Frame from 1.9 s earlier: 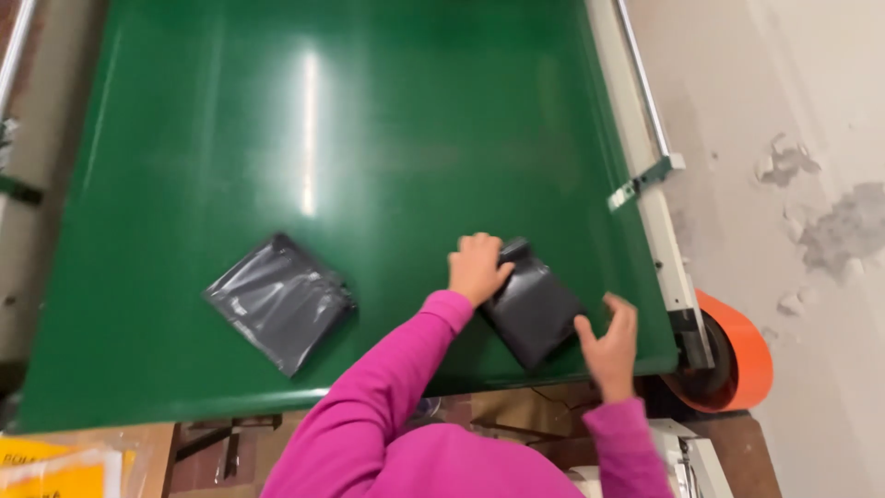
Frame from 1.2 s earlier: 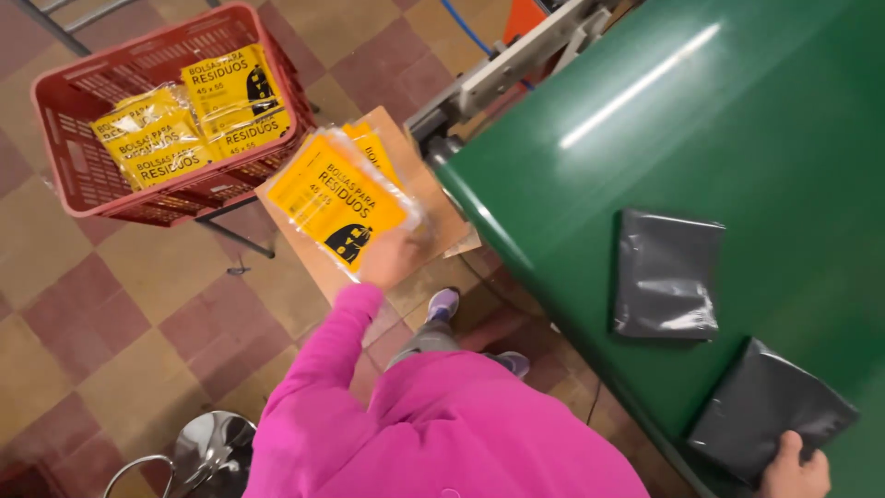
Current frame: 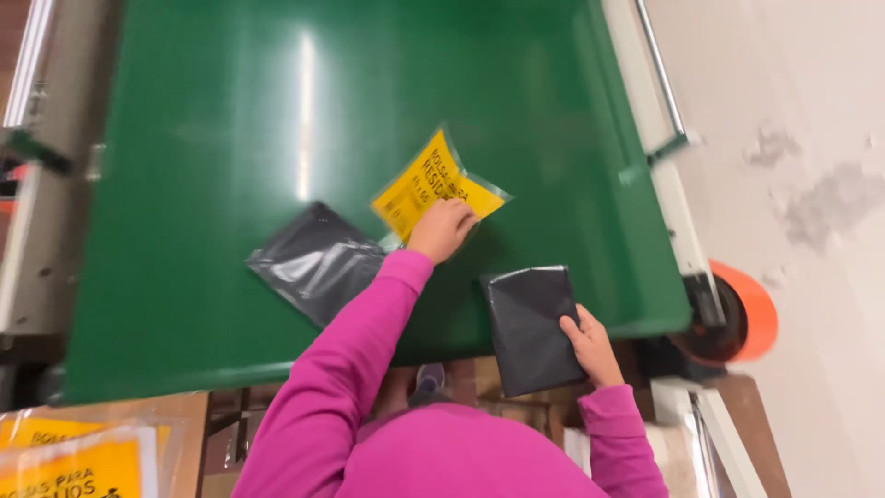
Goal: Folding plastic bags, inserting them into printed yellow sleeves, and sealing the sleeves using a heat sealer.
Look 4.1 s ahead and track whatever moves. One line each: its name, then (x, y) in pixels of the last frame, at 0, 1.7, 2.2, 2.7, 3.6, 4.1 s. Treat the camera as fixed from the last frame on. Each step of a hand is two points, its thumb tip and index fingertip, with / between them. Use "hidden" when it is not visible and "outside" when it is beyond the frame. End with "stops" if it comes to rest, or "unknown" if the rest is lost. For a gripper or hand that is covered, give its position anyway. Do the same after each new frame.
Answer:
folded black plastic bag: (534, 329) (482, 341) hidden hidden hidden hidden
folded black plastic bag: (318, 263) (318, 263) (283, 336) (372, 297) (369, 281) (330, 307)
yellow printed sleeve: (433, 191) (472, 272) hidden hidden (482, 242) (482, 242)
yellow printed sleeve: (76, 468) (76, 468) (76, 468) (76, 468) (62, 491) outside
left hand: (475, 222)/(468, 221) (431, 338)/(428, 329) (336, 280)/(326, 259) (357, 282)/(346, 270) (131, 475)/(130, 473) (77, 475)/(85, 474)
right hand: (562, 318)/(556, 305) (523, 320)/(528, 334) unknown

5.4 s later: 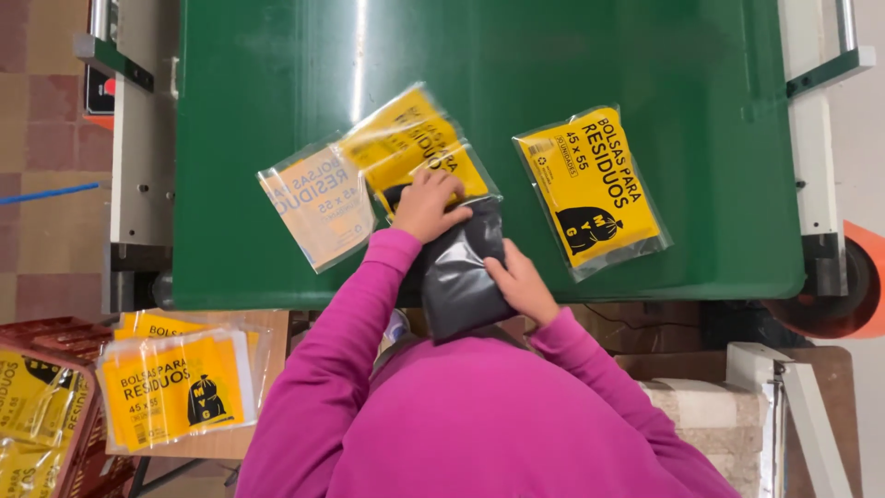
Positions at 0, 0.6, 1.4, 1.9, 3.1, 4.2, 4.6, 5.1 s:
yellow printed sleeve: (415, 155) (416, 173) (434, 171) (429, 185) (566, 181) (795, 246) (801, 369) (738, 444)
pale translucent printed sleeve: (318, 205) (317, 229) (183, 434) (211, 418) hidden hidden hidden hidden
left hand: (470, 216)/(458, 195) (306, 246)/(275, 249) (235, 361)/(223, 371) (396, 254)/(393, 263) (603, 198)/(592, 157) (727, 240)/(765, 138) (781, 351)/(819, 326) (770, 423)/(772, 423)
right hand: (490, 255)/(492, 244) (475, 220)/(480, 223) (504, 217)/(504, 224) (495, 239)/(495, 248) (643, 216)/(646, 223) (862, 190)/(875, 186) outside outside/(776, 497)

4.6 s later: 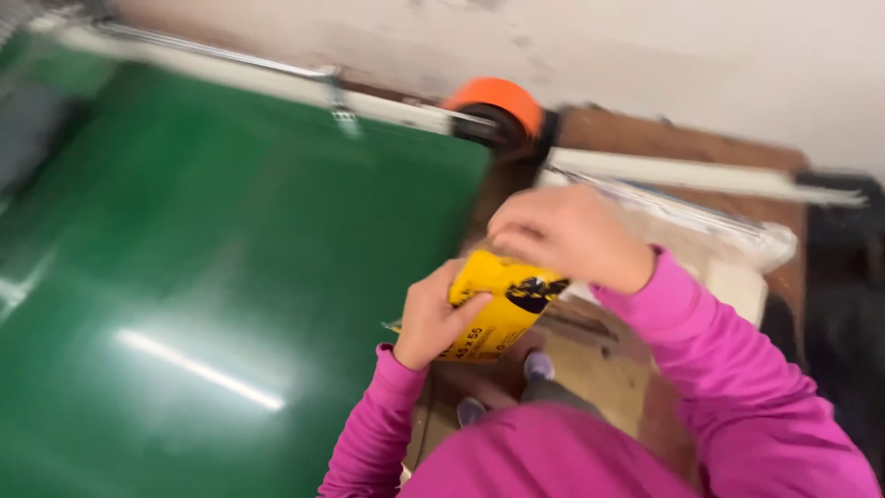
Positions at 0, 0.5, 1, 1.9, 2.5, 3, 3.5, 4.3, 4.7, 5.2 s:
yellow printed sleeve: hidden hidden (693, 222) (720, 211) (735, 196) (759, 184) (730, 243) (724, 248) stops
yellow printed sleeve: (495, 304) (613, 264) (601, 231) (599, 223) (604, 228) (607, 228) (611, 247) (618, 253) (621, 248) (625, 245)
white heat sealer arm with black handle: (705, 177) (705, 177) (705, 177) (705, 177) (705, 177) (705, 177) (667, 206) (673, 219) (679, 216) (678, 208)
left hand: (489, 294)/(478, 261) (604, 235)/(606, 230) (590, 180)/(584, 188) (582, 175)/(576, 180) (656, 224)/(639, 191) (665, 230)/(647, 195) (724, 282)/(725, 249) (662, 249)/(628, 223) (661, 250)/(616, 226) (649, 262)/(601, 240)
right hand: (501, 239)/(502, 234) (678, 252)/(669, 249) (711, 215)/(711, 210) (749, 205)/(754, 198) (666, 224)/(682, 191) (684, 218)/(698, 187) (718, 204)/(734, 200) (732, 223)/(754, 210) (737, 216)/(761, 203) (746, 208)/(770, 193)

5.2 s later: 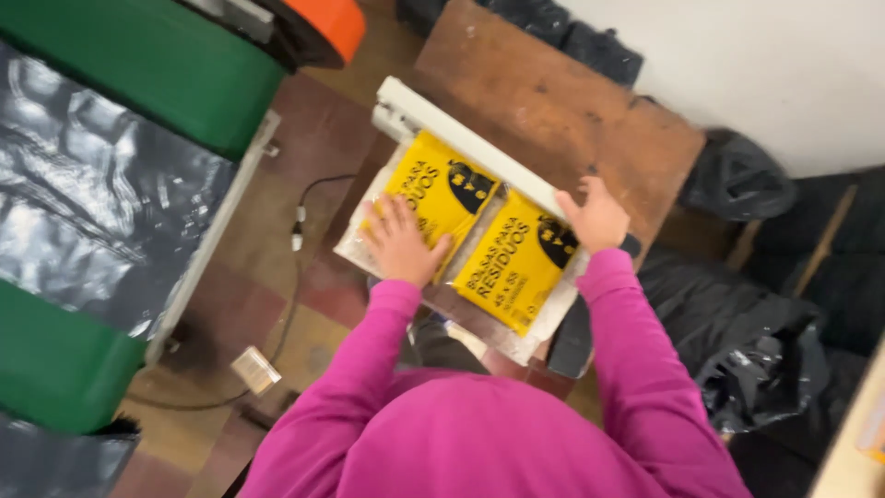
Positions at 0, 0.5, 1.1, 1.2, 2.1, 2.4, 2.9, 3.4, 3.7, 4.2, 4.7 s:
yellow printed sleeve: (519, 260) (522, 262) (534, 248) (533, 244) (565, 243) (565, 243) (526, 241) (387, 306) outside outside outside
yellow printed sleeve: (430, 202) (425, 203) (425, 203) (425, 203) (460, 195) (464, 194) (445, 199) (299, 277) (39, 433) hidden hidden
white heat sealer arm with black handle: (501, 165) (498, 165) (492, 156) (491, 153) (522, 151) (529, 143) (487, 120) (487, 120) (487, 120) hidden hidden
left hand: (445, 239)/(396, 198) (554, 292)/(541, 229) (553, 283)/(531, 227) (550, 283)/(530, 226) (464, 215)/(426, 165) (468, 215)/(436, 158) (445, 194)/(422, 182) (279, 333)/(268, 317) outside outside outside
right hand: (560, 195)/(588, 182) (558, 193)/(585, 182) (561, 183)/(584, 172) (560, 179)/(582, 170) (592, 177)/(608, 182) (617, 169)/(623, 172) (561, 226)/(577, 227) (421, 270)/(407, 253) (120, 436)/(89, 427) outside outside

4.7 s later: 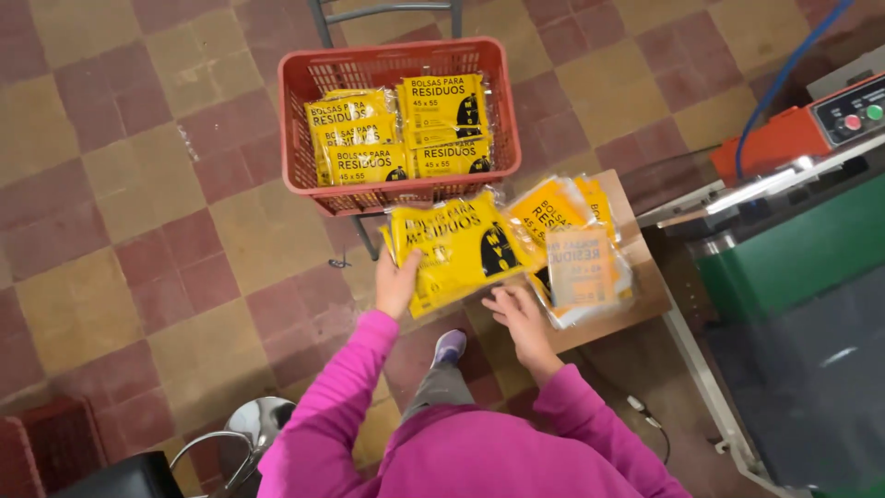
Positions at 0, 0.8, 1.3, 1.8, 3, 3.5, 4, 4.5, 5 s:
yellow printed sleeve: (456, 252) (420, 171) hidden hidden hidden hidden hidden hidden hidden
pale translucent printed sleeve: (581, 270) (539, 277) (508, 244) stops
glossy black plastic bag: (809, 387) (809, 387) (831, 389) outside outside outside (847, 393) (806, 410) (815, 437)
left hand: (416, 251)/(409, 237) (589, 301)/(591, 296) (712, 360)/(697, 341) (876, 390)/(841, 379) outside/(862, 318) outside (866, 416)/outside (827, 436)/(805, 420) outside
right hand: (503, 295)/(495, 291) (696, 476)/(694, 473) (747, 492)/(729, 473) outside outside outside outside (801, 451)/(826, 438) outside

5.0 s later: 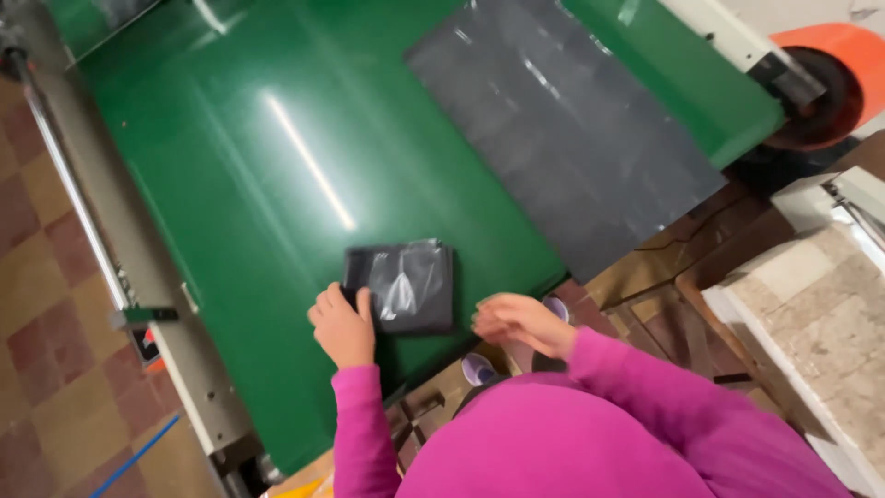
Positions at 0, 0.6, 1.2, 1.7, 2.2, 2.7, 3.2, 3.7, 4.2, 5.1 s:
glossy black plastic bag: (401, 288) (392, 316) stops
black plastic bag: (560, 131) (559, 135) (517, 120) (530, 136) (544, 167) (555, 170) (566, 166) (562, 170) (582, 168) (582, 141)
left hand: (369, 290)/(339, 285) (598, 251)/(611, 229) (475, 137)/(469, 145) (474, 137)/(468, 147) (451, 168)/(456, 172) (570, 164)/(549, 128) (536, 238)/(530, 233) (502, 133)/(523, 152) (543, 166)/(524, 163) outside
right hand: (497, 311)/(481, 308) (744, 207)/(737, 196) (610, 49)/(607, 51) (529, 27)/(527, 8) (632, 128)/(613, 120) (530, 167)/(528, 123) (575, 208)/(562, 163) (613, 189)/(600, 181) (573, 168)/(558, 127) (575, 166)/(581, 164)

